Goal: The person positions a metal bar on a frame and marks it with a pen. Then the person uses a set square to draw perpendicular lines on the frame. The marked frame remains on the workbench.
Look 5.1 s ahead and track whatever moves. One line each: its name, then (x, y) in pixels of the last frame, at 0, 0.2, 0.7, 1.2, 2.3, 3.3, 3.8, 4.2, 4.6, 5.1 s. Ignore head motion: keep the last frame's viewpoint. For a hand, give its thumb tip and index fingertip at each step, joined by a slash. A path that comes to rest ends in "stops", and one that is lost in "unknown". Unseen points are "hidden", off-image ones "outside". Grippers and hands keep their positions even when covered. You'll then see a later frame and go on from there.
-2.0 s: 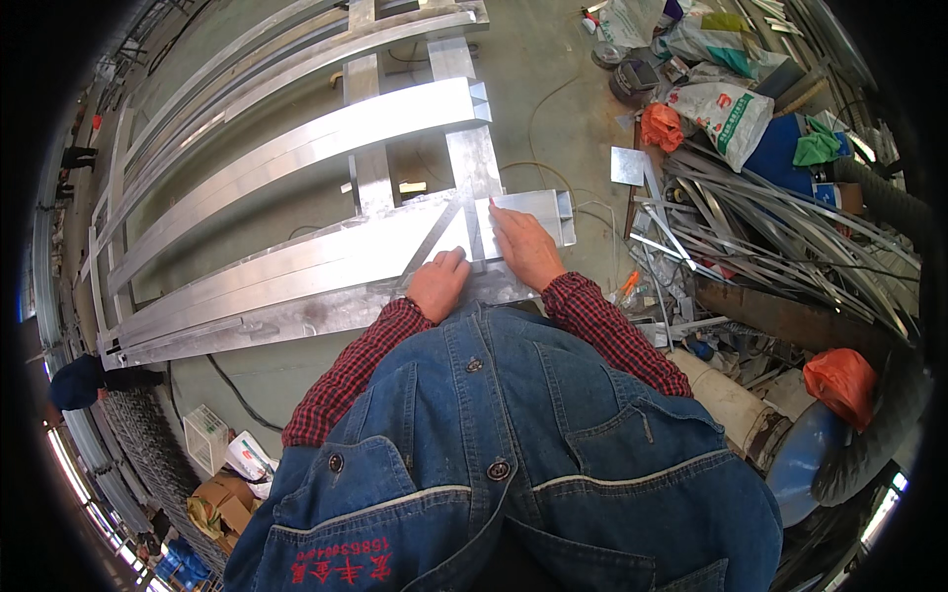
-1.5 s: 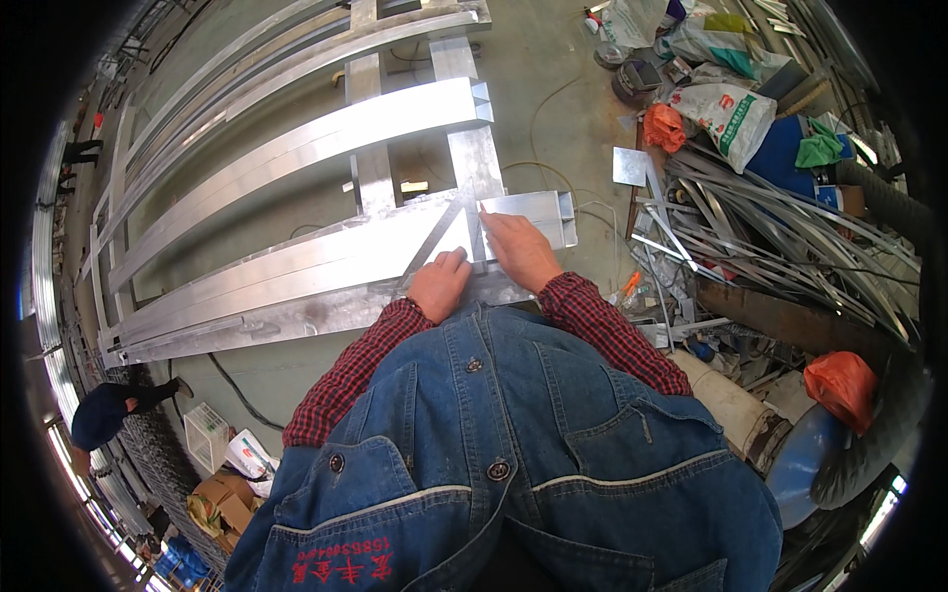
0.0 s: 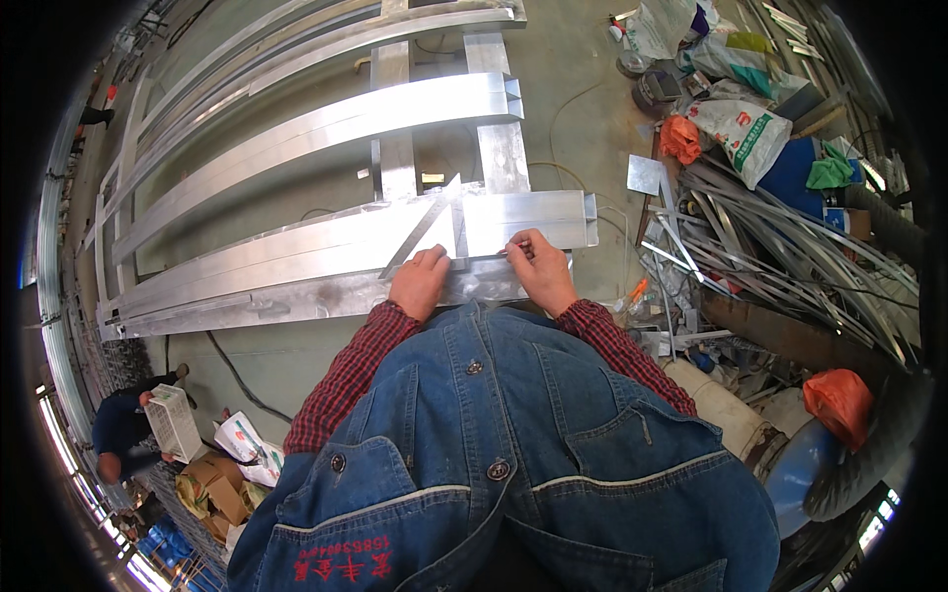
metal triangular set square: (436, 231) (440, 230) (439, 229) (443, 232) (460, 223) (448, 231) stops
marking pen: (518, 244) (516, 244) (563, 207) (525, 212) (505, 206) (505, 212) (522, 198) (565, 185) (535, 193) (487, 207)
left hand: (439, 273)/(445, 261) (444, 273)/(449, 261) (445, 272)/(448, 260) (452, 276)/(454, 264) (469, 266)/(468, 255) (452, 276)/(456, 263) stops
right hand: (510, 248)/(513, 245) (511, 247)/(513, 244) (564, 217)/(561, 204) (534, 224)/(530, 211) (505, 221)/(501, 199) (509, 227)/(506, 209) (523, 219)/(522, 194) (560, 205)/(564, 183) (536, 213)/(535, 189) (496, 236)/(486, 208)

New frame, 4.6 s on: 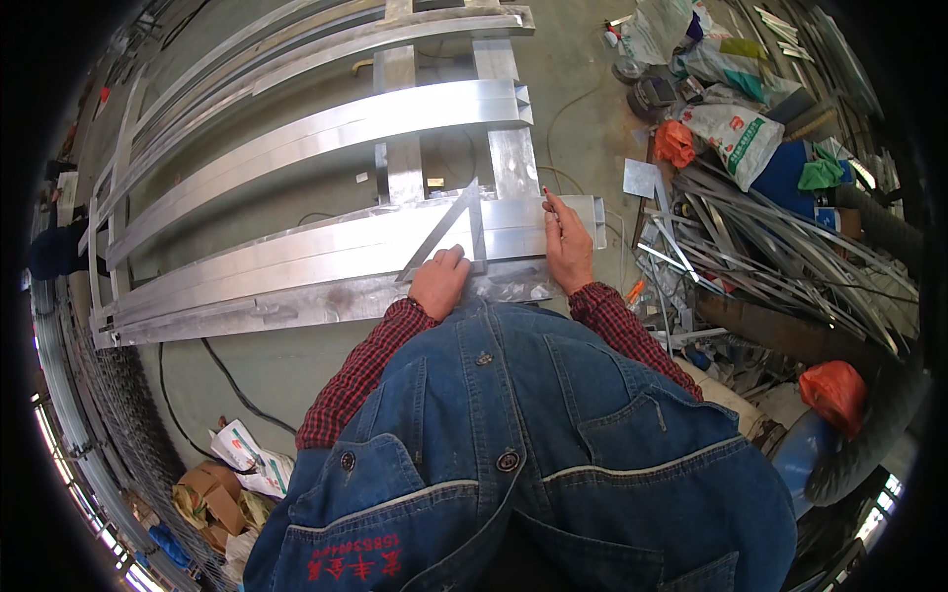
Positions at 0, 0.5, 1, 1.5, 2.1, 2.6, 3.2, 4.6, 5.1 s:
metal triangular set square: (453, 234) (453, 234) (455, 234) (455, 234) (454, 235) (415, 235) stops
marking pen: (548, 197) (501, 211) (494, 209) (484, 209) (492, 288) (495, 261) (484, 261) (447, 211) (452, 251)
left hand: (458, 279)/(463, 265) (458, 278)/(463, 267) (459, 277)/(462, 267) (458, 278)/(462, 267) (459, 277)/(463, 266) (420, 280)/(423, 267) stops
right hand: (549, 216)/(548, 193) (510, 239)/(500, 211) (503, 238)/(495, 210) (492, 236)/(483, 212) (498, 296)/(499, 290) (498, 267)/(497, 260) (485, 266)/(487, 257) (459, 236)/(448, 215) (461, 272)/(453, 258)

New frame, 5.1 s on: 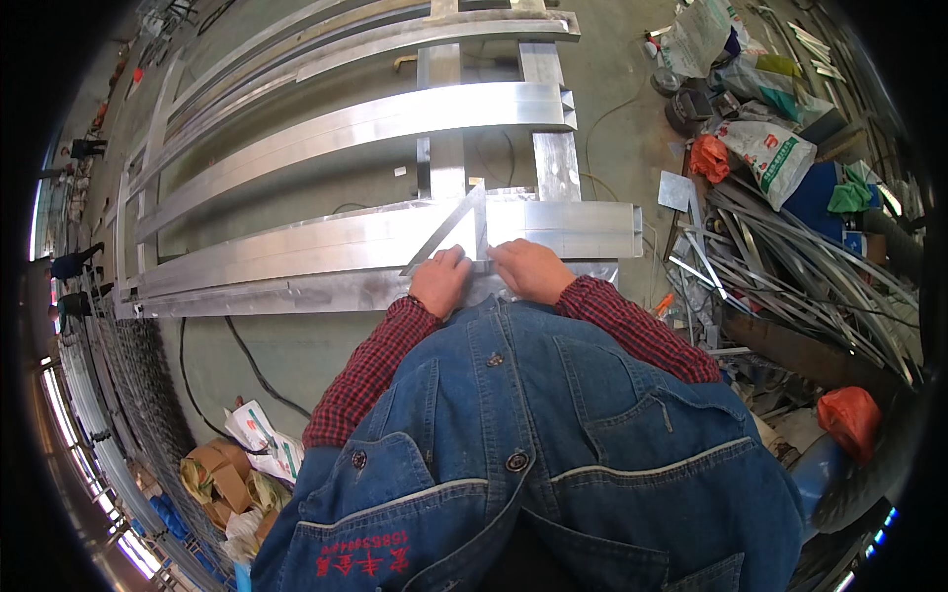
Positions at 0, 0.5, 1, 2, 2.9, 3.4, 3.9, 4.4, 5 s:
metal triangular set square: (459, 232) (436, 233) (428, 232) (431, 239) (404, 237) stops
marking pen: (492, 249) (516, 261) (496, 252) (455, 211) (454, 245) (437, 238) (433, 234) (425, 230) (426, 215)
left hand: (457, 279)/(465, 264) (436, 277)/(441, 264) (431, 277)/(434, 264) (433, 275)/(436, 267) (410, 278)/(411, 266) stops
right hand: (500, 270)/(492, 256) (518, 261)/(517, 257) (498, 249)/(501, 250) (463, 234)/(456, 212) (451, 246)/(457, 243) (434, 239)/(440, 234) (432, 237)/(436, 229) (429, 239)/(428, 224) (434, 235)/(428, 216)

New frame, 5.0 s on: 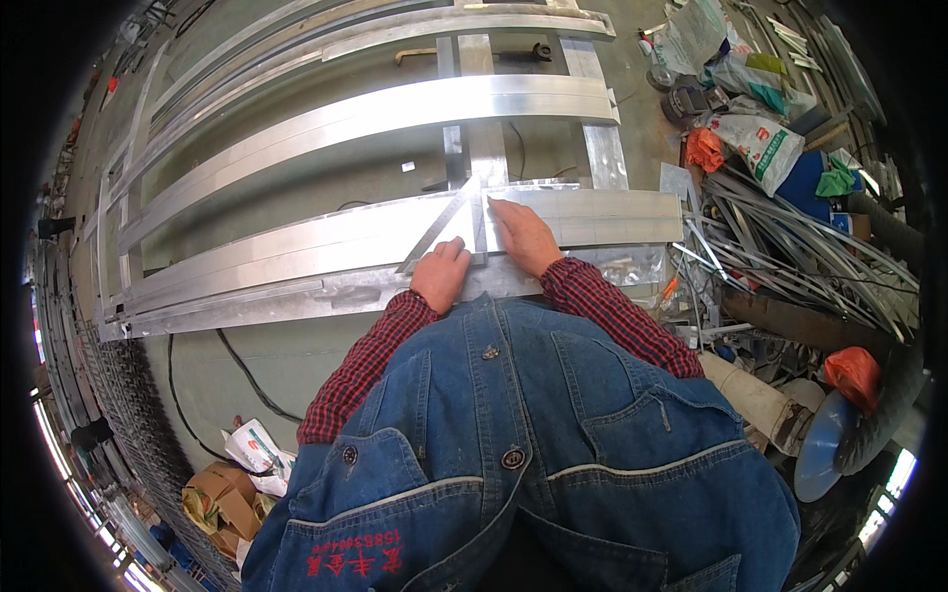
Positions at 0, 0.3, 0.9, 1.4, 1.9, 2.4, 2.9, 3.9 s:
metal triangular set square: (458, 226) (458, 227) (451, 225) (424, 228) stops
marking pen: (490, 201) (486, 200) (501, 260) (486, 245) (485, 242) (477, 232) (454, 209) (467, 291)
left hand: (459, 268)/(463, 257) (460, 267)/(464, 257) (455, 269)/(457, 256) (428, 272)/(431, 259) stops
right hand: (499, 221)/(492, 202) (495, 221)/(486, 201) (503, 266)/(501, 263) (488, 242)/(491, 238) (485, 243)/(488, 238) (479, 238)/(478, 228) (465, 227)/(456, 208) (470, 295)/(469, 288)

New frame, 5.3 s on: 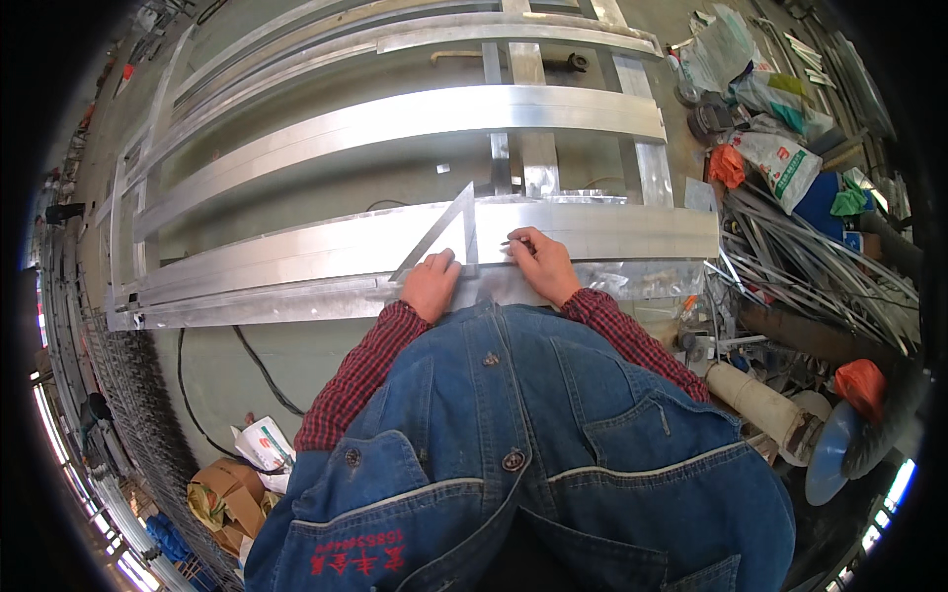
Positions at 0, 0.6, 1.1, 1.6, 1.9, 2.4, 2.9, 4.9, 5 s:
metal triangular set square: (449, 234) (451, 234) (453, 236) (464, 232) (464, 229) (457, 235) (456, 234) (420, 237) (420, 237)
marking pen: (510, 243) (499, 239) (496, 231) (508, 212) (506, 208) (495, 213) (485, 211) (475, 254) (471, 250)
left hand: (450, 280)/(454, 267) (452, 279)/(455, 269) (455, 282)/(457, 271) (475, 269)/(471, 263) (475, 270)/(472, 263) (462, 280)/(463, 269) (457, 280)/(460, 268) (421, 280)/(423, 271) (422, 280)/(424, 271)
right hand: (513, 245)/(511, 239) (503, 241)/(500, 236) (504, 238)/(501, 229) (511, 218)/(503, 204) (512, 213)/(504, 199) (506, 227)/(498, 212) (494, 230)/(487, 209) (481, 260)/(480, 254) (478, 256)/(477, 246)

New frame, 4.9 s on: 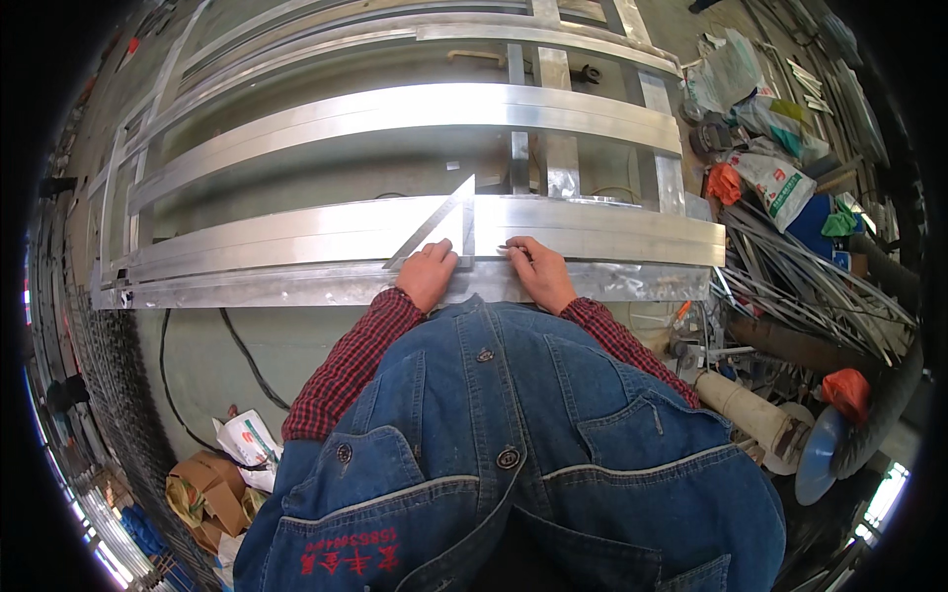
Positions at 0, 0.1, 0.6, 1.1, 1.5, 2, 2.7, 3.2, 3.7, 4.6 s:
metal triangular set square: (447, 226) (448, 226) (448, 226) (449, 226) (449, 227) (412, 225) stops
marking pen: (507, 247) (504, 242) (485, 214) (479, 204) (487, 276) (475, 282) (475, 270) (478, 263) (476, 255) (443, 203)
left hand: (445, 270)/(448, 261) (446, 271)/(449, 261) (445, 272)/(451, 259) (446, 271)/(451, 259) (447, 270)/(451, 260) (412, 267)/(413, 257) stops
right hand: (513, 252)/(510, 247) (511, 249)/(509, 239) (494, 235)/(487, 210) (486, 225)/(480, 203) (493, 283)/(487, 274) (482, 289)/(480, 279) (479, 274)/(481, 265) (482, 266)/(482, 258) (475, 260)/(475, 252) (453, 223)/(444, 204)

